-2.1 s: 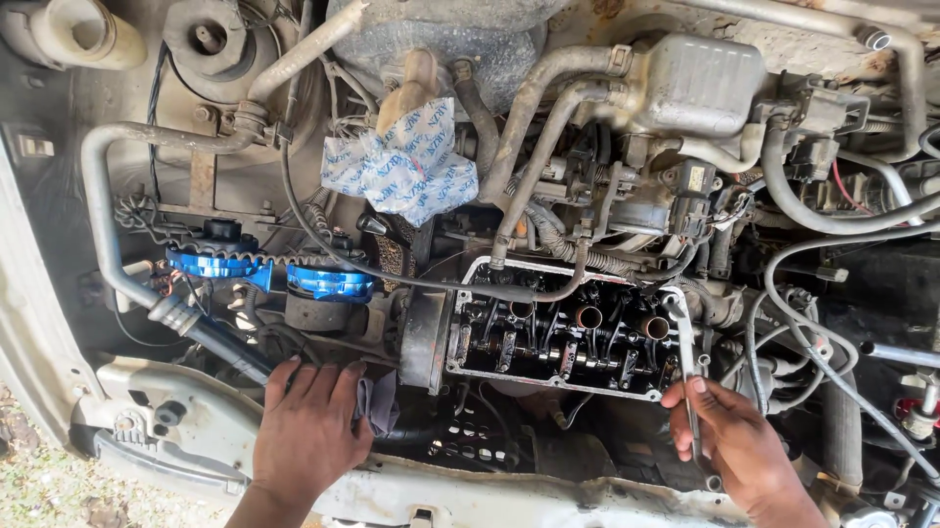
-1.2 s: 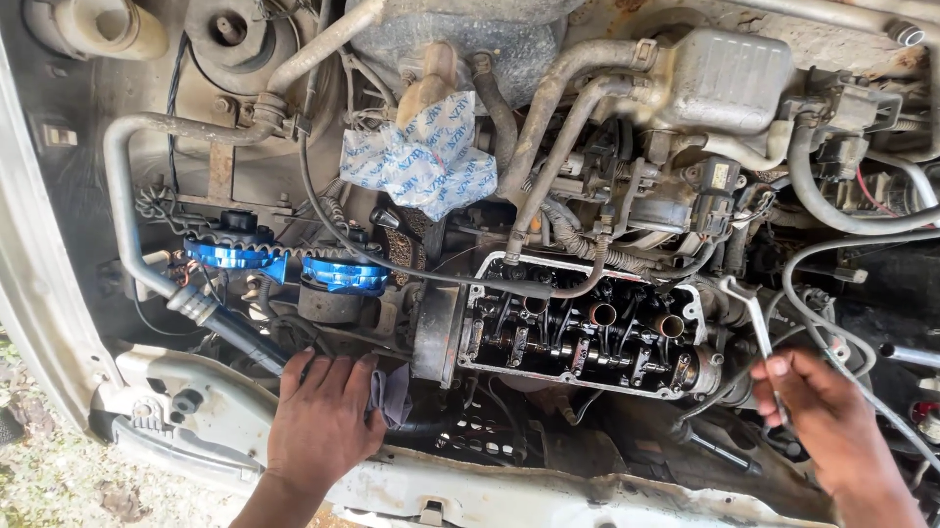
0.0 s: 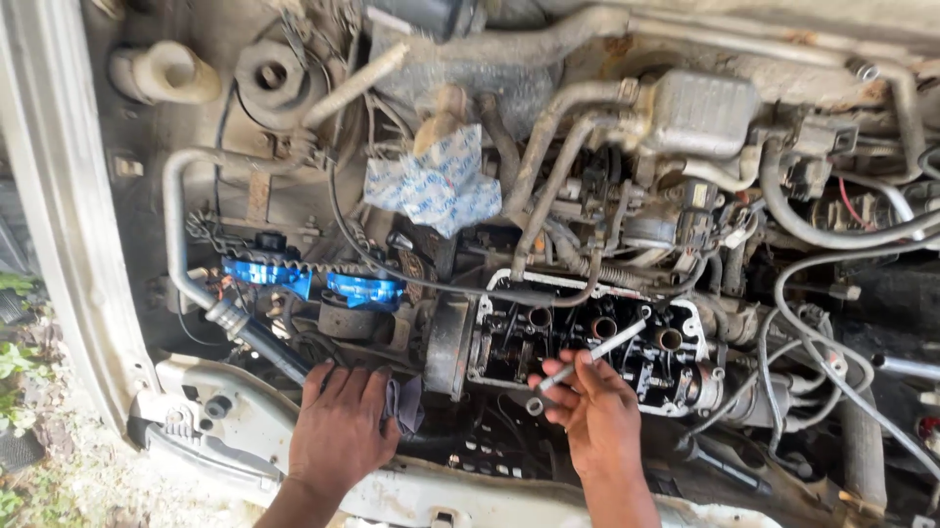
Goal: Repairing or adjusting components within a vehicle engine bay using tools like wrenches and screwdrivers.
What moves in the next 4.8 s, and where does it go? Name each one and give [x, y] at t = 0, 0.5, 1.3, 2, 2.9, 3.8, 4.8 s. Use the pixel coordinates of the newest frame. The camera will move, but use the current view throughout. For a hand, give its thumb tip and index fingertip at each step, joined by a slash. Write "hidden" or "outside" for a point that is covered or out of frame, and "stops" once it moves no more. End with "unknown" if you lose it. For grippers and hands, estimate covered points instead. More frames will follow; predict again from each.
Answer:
silver ring wrench: [590, 356] [588, 345] [611, 381] [628, 373] [654, 393] [596, 362] [907, 234]
right hand: [589, 359]/[569, 358] [582, 347]/[566, 346] [609, 376]/[582, 380] [613, 367]/[604, 392] [655, 405]/[635, 401] [593, 367]/[582, 363] outside/[934, 258]

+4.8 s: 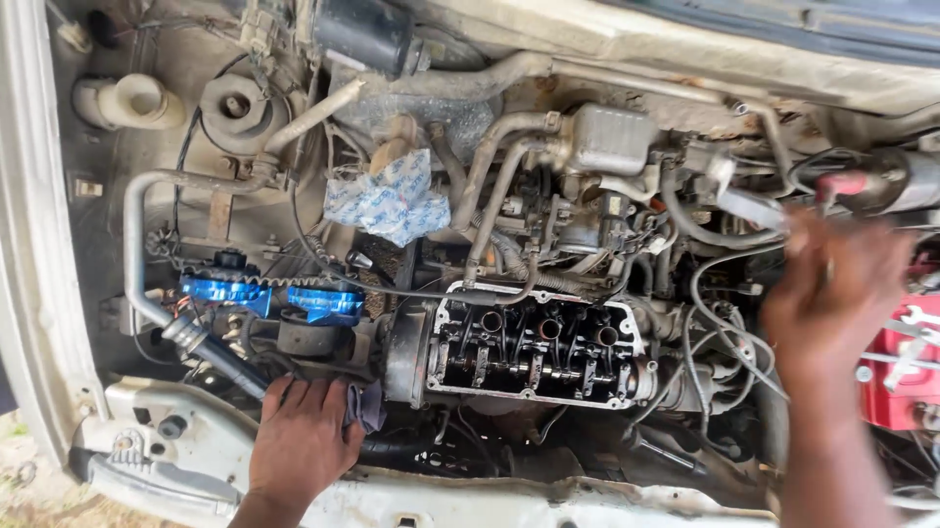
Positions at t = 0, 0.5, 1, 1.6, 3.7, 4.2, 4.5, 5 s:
purple-blue rag: [364, 405] [362, 404] [355, 403] [347, 401] [112, 103] stops
left hand: [353, 421]/[342, 379] [350, 420]/[333, 390] [345, 425]/[325, 392] [339, 420]/[323, 380] [358, 353]/[321, 318] [354, 391]/[331, 361] [331, 382]/[312, 363] [312, 410]/[305, 394]

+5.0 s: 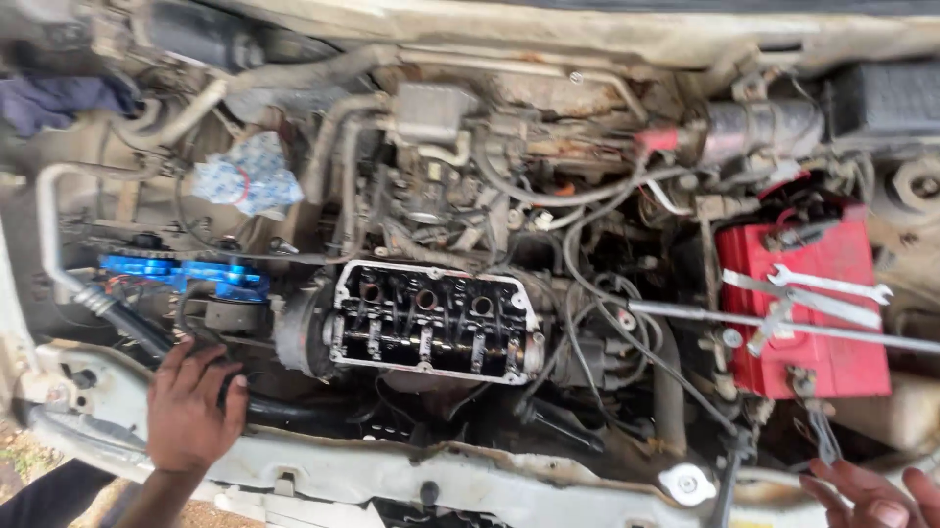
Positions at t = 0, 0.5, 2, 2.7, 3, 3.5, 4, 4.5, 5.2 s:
metal feeler gauge: [786, 301] [786, 301] [786, 301] [801, 325] [741, 354] [714, 375] [633, 417] [511, 410] [500, 373]
left hand: [240, 375]/[237, 362] [240, 386]/[236, 376] [248, 381]/[245, 372] [252, 380]/[252, 372] [256, 380]/[256, 373] [258, 379]/[254, 375] [256, 379]/[255, 372] [258, 378]/[256, 370] [273, 392]/[273, 383]
right hand: [923, 515]/[901, 480] [652, 404]/[650, 379] [849, 347]/[845, 320] [833, 354]/[863, 350] [738, 388]/[797, 363] [704, 409]/[749, 370] [656, 407]/[644, 413] [522, 391]/[519, 413] [526, 370]/[517, 374]

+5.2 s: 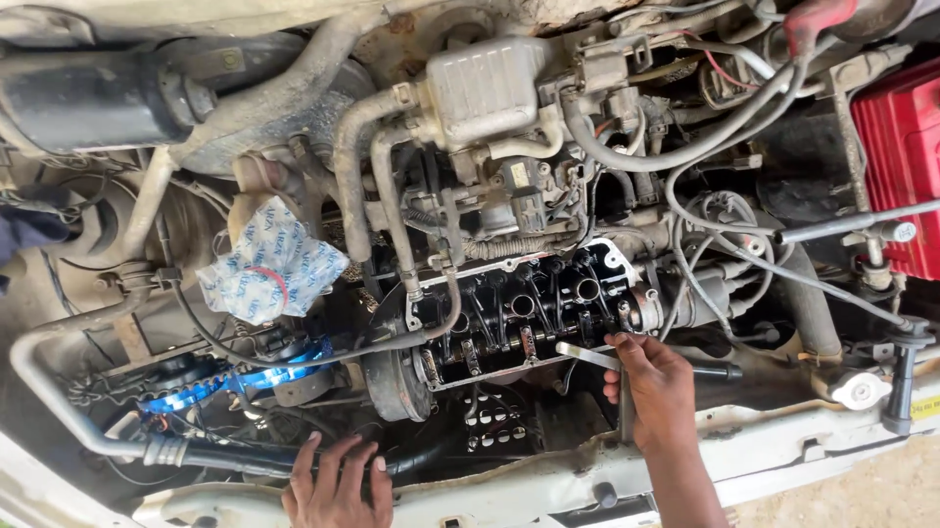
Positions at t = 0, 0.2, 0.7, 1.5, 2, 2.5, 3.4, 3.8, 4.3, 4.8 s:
metal feeler gauge: [614, 365] [607, 361] [600, 356] [590, 349] [589, 342] [588, 340] [586, 337] stops
green-handled screwdriver with yellow shaft: hidden hidden outside outside [269, 155] [637, 460] [746, 292] [737, 304] [720, 283] [728, 292]
left hand: [375, 462]/[369, 451] [380, 464]/[374, 453] [360, 467]/[350, 462] [327, 3]/outside unknown

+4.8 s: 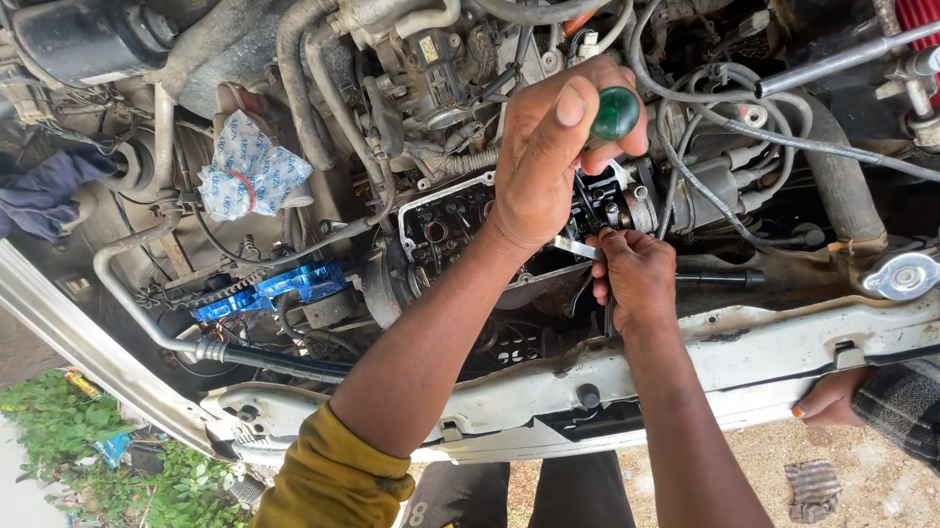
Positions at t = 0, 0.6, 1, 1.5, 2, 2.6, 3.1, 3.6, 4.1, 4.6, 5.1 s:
metal feeler gauge: [589, 252] [606, 313] [606, 307] [591, 255] [609, 314] [593, 259] [596, 273] [586, 272] [590, 276] [589, 277] [593, 321]
green-handled screwdriver with yellow shaft: [611, 116] [617, 249] [606, 227] [625, 162] [649, 241] [619, 146] [602, 86] [597, 84] [565, 91] [522, 101] [590, 116]
left hand: [567, 103]/[623, 146] [594, 232]/[616, 248] [582, 208]/[608, 233] [589, 127]/[630, 165] [617, 213]/[623, 239] [586, 132]/[625, 171] [570, 80]/[627, 116] [565, 70]/[625, 117] [611, 109]/[626, 144] [542, 96]/[582, 149] [557, 109]/[639, 132]
right hand: [604, 229]/[590, 243] [590, 235]/[596, 244] [601, 234]/[598, 246] [605, 228]/[589, 244] [603, 227]/[603, 245] [604, 231]/[589, 247] [603, 244]/[584, 250] [594, 241]/[578, 256] stops

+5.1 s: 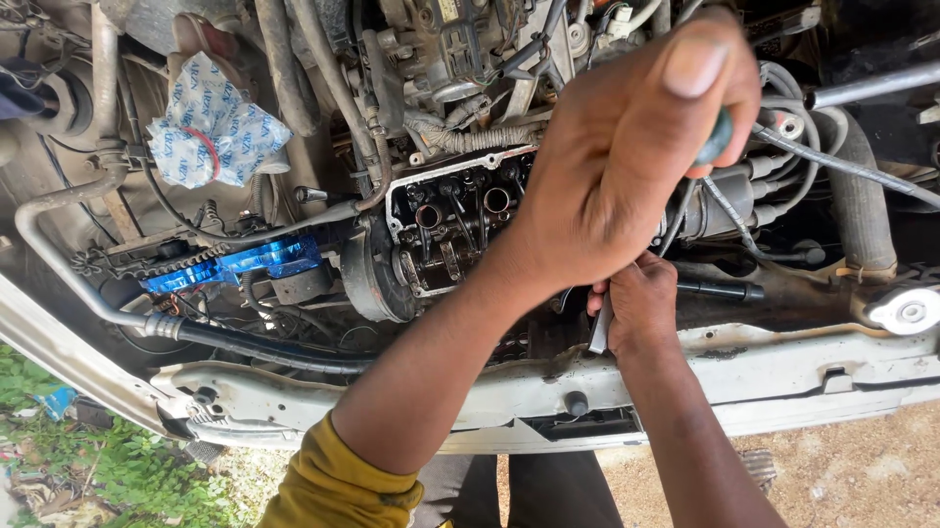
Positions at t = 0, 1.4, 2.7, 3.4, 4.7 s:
metal feeler gauge: [601, 323] [605, 325] [609, 324] [605, 324] [628, 297]
green-handled screwdriver with yellow shaft: [712, 138] [669, 175] [611, 153] [625, 152] [672, 151]
left hand: [659, 120]/[735, 149] [621, 138]/[666, 195] [560, 151]/[630, 148] [579, 152]/[648, 161] [639, 157]/[694, 138]
right hand: [605, 240]/[601, 257] [601, 237]/[599, 255] [612, 237]/[601, 252] [617, 236]/[601, 255] [572, 132]/[598, 103]

